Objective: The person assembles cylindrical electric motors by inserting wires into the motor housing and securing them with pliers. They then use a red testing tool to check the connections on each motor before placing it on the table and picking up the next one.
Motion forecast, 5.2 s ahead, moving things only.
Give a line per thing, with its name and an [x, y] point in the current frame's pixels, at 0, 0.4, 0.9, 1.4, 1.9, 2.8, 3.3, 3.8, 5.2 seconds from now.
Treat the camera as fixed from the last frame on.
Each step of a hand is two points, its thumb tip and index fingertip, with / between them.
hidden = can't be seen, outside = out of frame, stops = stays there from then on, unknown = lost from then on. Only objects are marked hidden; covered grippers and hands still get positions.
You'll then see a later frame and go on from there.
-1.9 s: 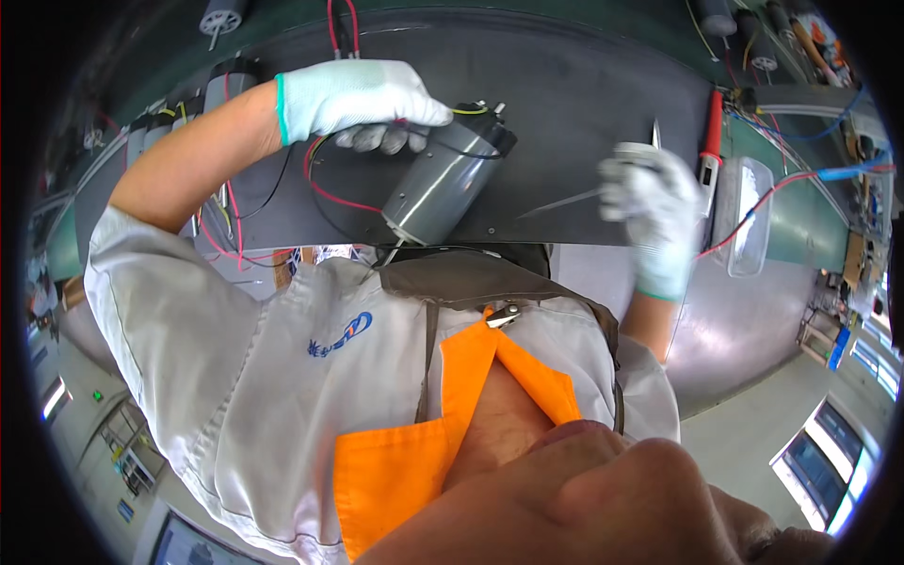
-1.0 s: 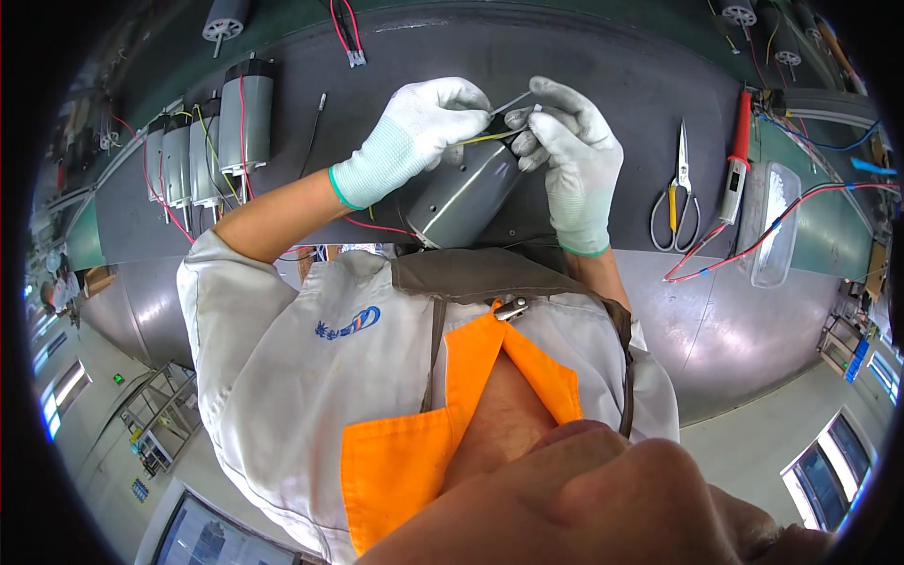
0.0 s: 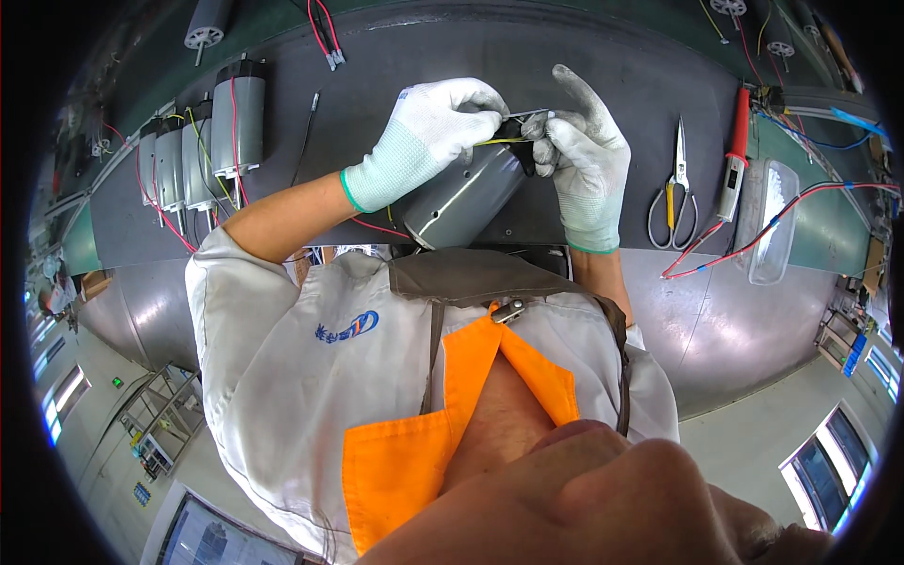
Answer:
grey cylindrical motor with wires: [466, 191] [466, 192] [468, 193] [478, 207] [495, 195] [481, 190] outside stops
scissors with yellow handle: [677, 186] [677, 186] [677, 186] [677, 186] [677, 186] [682, 181] [658, 206] [617, 184] [673, 181]
blue test lead with black clip: [819, 143] [819, 143] [819, 143] [819, 143] [819, 143] [819, 143] [819, 143] hidden [813, 90]
white zip tie: [523, 114] [520, 122] [527, 118] [541, 134] [560, 118] [561, 76] [546, 78] [485, 111] hidden
left hand: [493, 119]/[500, 116] [496, 122]/[501, 118] [505, 114]/[507, 111] [522, 143]/[538, 119] [521, 147]/[522, 140] [518, 134]/[533, 110] [553, 65]/[566, 85] [498, 54]/[527, 60] [512, 102]/[542, 112]
right hand: [555, 121]/[558, 77] [546, 119]/[541, 81] [547, 127]/[540, 86] [561, 137]/[559, 114] [595, 101]/[582, 97] [676, 191]/[697, 175] [627, 225]/[650, 182] [588, 209]/[623, 170] [709, 92]/[701, 93]

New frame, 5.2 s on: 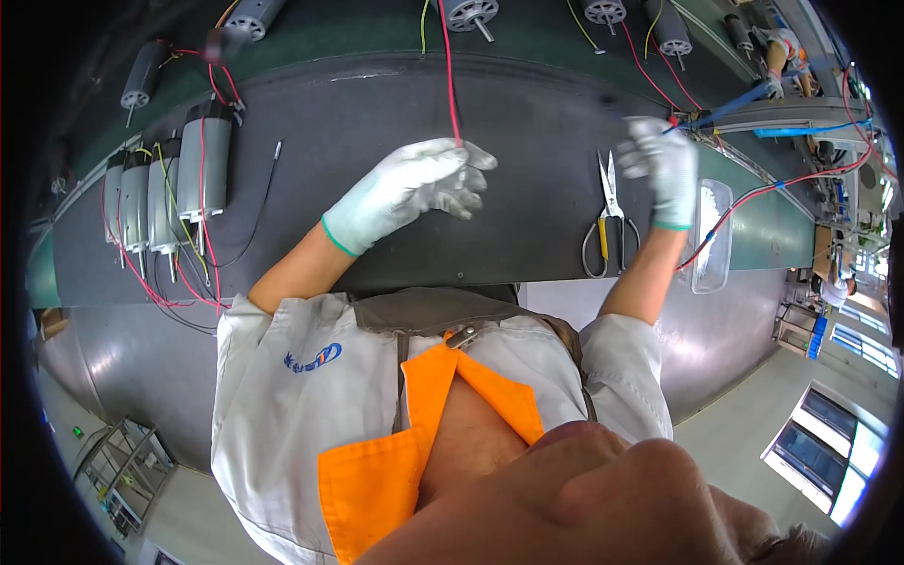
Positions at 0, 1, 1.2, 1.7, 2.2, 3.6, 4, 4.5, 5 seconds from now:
grey cylindrical motor with wires: [605, 8] [605, 8] [605, 8] [605, 8] [605, 8] [605, 8] [605, 8] outside [402, 164]
blue test lead with black clip: [734, 105] [699, 217] [700, 217] [701, 208] [655, 200] [668, 183] [713, 140] stops
left hand: [461, 153]/[487, 161] [467, 107]/[495, 106] [476, 106]/[504, 105] [474, 102]/[510, 100] [446, 110]/[483, 113] [457, 109]/[478, 125] [362, 87]/[358, 45] [448, 106]/[453, 71] [456, 148]/[467, 96]
right hand: [637, 124]/[630, 126] [525, 189]/[512, 110] [526, 182]/[518, 106] [536, 181]/[519, 104] [488, 194]/[499, 111] [523, 206]/[502, 169] [577, 80]/[600, 53] [494, 1]/outside [471, 252]/[440, 217]

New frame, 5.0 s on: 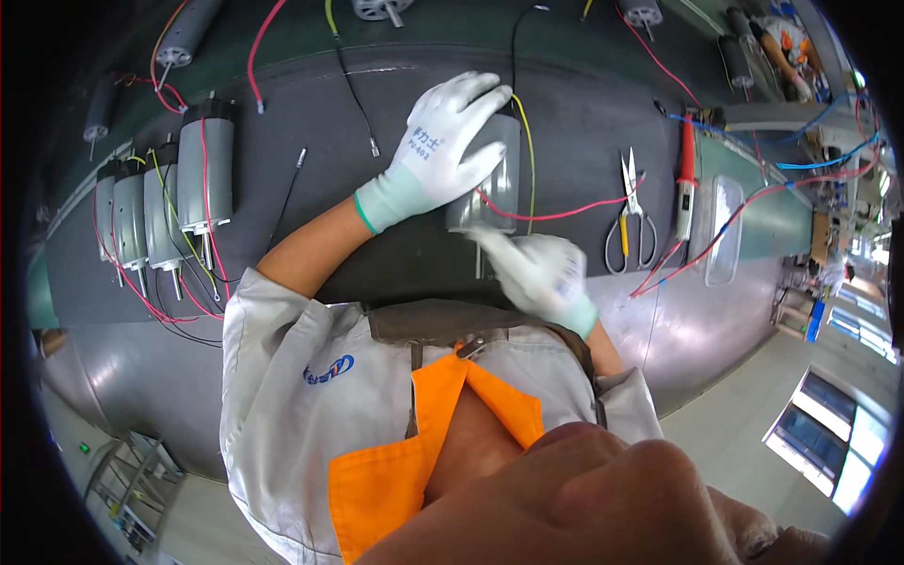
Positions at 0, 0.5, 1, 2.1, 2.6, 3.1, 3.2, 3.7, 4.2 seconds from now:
grey cylindrical motor with wires: [487, 172] [507, 194] [457, 176] [467, 249] [479, 260] [479, 261] [478, 258] [488, 279] [468, 300]
white zip tie: hidden hidden hidden [768, 205] [561, 211] [597, 205] [596, 211] [489, 165] [454, 118]
white zip tie: hidden hidden hidden hidden [569, 191] [575, 150] stops
left hand: [489, 145]/[502, 91] [430, 130]/[415, 104] [463, 100]/[418, 118] [456, 220]/[421, 202] [462, 191]/[416, 217] [462, 182]/[419, 210] [460, 183]/[418, 209] [495, 185]/[449, 178] [467, 143]/[447, 183]
right hand: [504, 253]/[476, 217] [549, 129]/[546, 116] [320, 332]/[314, 298] [757, 216]/[758, 209] [585, 170]/[578, 163] [615, 163]/[612, 158] [615, 169]/[610, 168] [525, 117]/[506, 122] [468, 207]/[450, 202]

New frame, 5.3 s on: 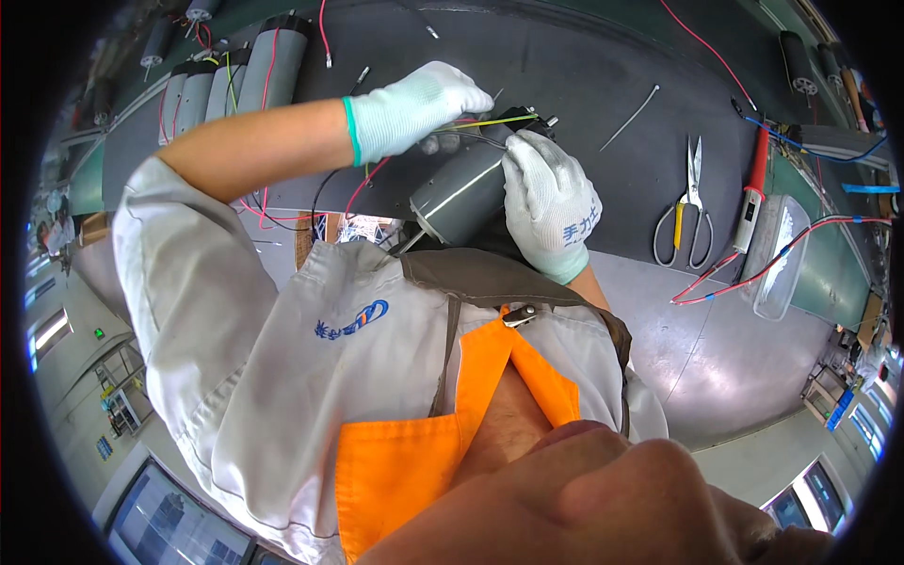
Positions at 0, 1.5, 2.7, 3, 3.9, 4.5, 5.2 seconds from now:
grey cylindrical motor with wires: [473, 184] [505, 204] [501, 202] [494, 198] [494, 198] [510, 100] outside
scissors with yellow handle: [689, 203] [689, 203] [704, 195] [666, 240] [655, 216] [691, 212] [691, 212]
blue test lead with black clip: [812, 151] [812, 151] [812, 151] [812, 151] [812, 151] [812, 151] [852, 133]
white zip tie: [492, 106] [584, 142] [599, 109] [611, 104] [463, 103] hidden hidden
left hand: [497, 101]/[482, 121] [534, 138]/[546, 118] [524, 150]/[541, 128] [592, 132]/[588, 142] [474, 44]/[501, 77] [510, 97]/[504, 45] [513, 95]/[543, 105]
right hand: [507, 161]/[507, 140] [618, 135]/[611, 132] [685, 185]/[701, 177] [648, 280]/[675, 245] [626, 225]/[664, 196] [546, 87]/[548, 98] [771, 118]/[760, 106]

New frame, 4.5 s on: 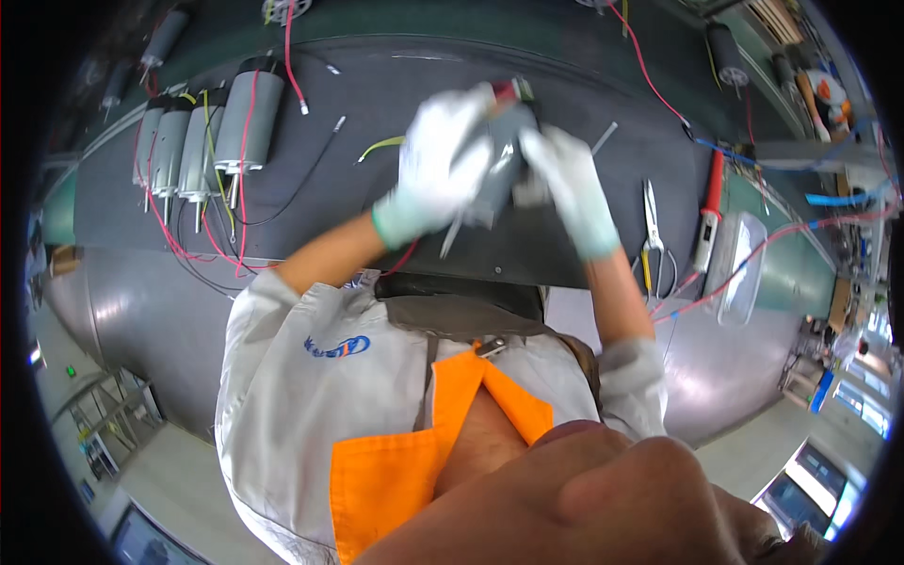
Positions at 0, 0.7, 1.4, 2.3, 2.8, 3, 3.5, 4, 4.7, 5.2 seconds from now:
grey cylindrical motor with wires: [494, 158] outside outside outside outside outside outside outside outside outside
grey cylindrical motor with wires: outside outside outside outside outside outside outside outside outside [511, 105]
red testing probe: [710, 209] [710, 209] [710, 209] [710, 209] [700, 177] [599, 100] [637, 125] [707, 223] stops
blue test lead with black clip: [756, 167] [806, 162] [741, 243] [700, 207] [704, 204] [700, 190] [721, 173] [723, 183] [758, 181] [777, 181]
left hand: [488, 149]/[485, 99] [493, 149]/[518, 156] [513, 103]/[528, 113] [485, 109]/[512, 119] [473, 102]/[494, 106] [456, 103]/[480, 107] [456, 104]/[482, 112] [465, 102]/[480, 125] [452, 26]/outside outside
right hand: [520, 138]/[520, 145] [729, 150]/[719, 140] [561, 190]/[554, 173] [528, 163]/[527, 144] [698, 212]/[713, 195] [627, 152]/[634, 117] [653, 173]/[661, 152] [552, 203]/[526, 161] outside [506, 176]/[505, 116]

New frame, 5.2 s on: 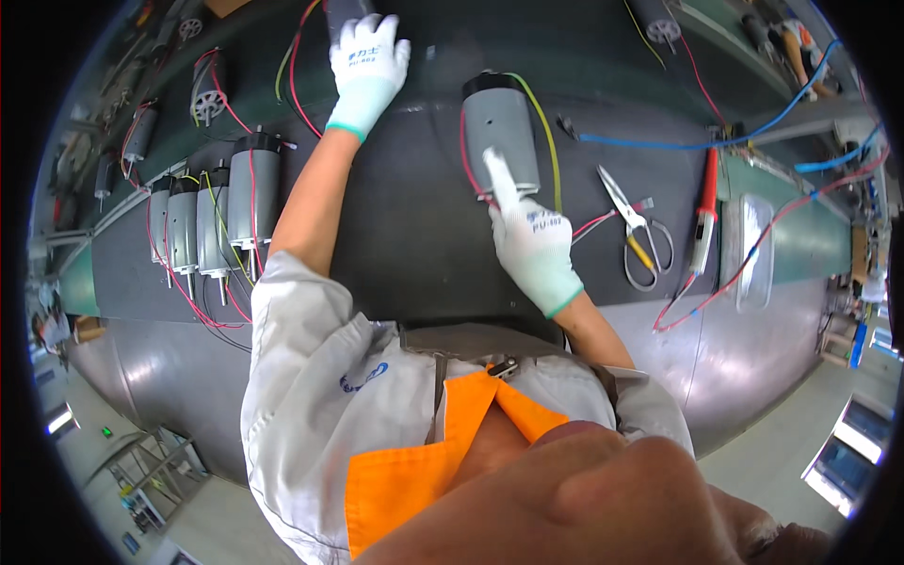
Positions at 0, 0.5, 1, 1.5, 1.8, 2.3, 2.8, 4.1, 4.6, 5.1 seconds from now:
grey cylindrical motor with wires: [347, 14] [383, 57] stops
grey cylindrical motor with wires: [500, 137] [499, 202] [478, 197] [493, 203] [518, 247] [516, 273] [506, 265] [532, 266] stops
white zip tie: [600, 222] [600, 222] [600, 222] [600, 222] [561, 251] [538, 242] [504, 230] [562, 198] stops
left hand: [406, 43]/[400, 18] [473, 155]/[466, 113] [463, 136]/[457, 193] [489, 143]/[465, 144] [503, 197]/[494, 182] [512, 197]/[469, 228] [511, 179]/[467, 227] [548, 203]/[551, 196] [542, 204]/[546, 195] [541, 204]/[543, 196]
right hand: [506, 212]/[494, 155] [526, 175]/[534, 145] [340, 303]/[335, 289] [632, 239]/[622, 218] [610, 241]/[601, 213] [629, 250]/[620, 233] [542, 259]/[521, 233] [574, 207]/[565, 170] [575, 205]/[573, 167] [585, 208]/[589, 170]

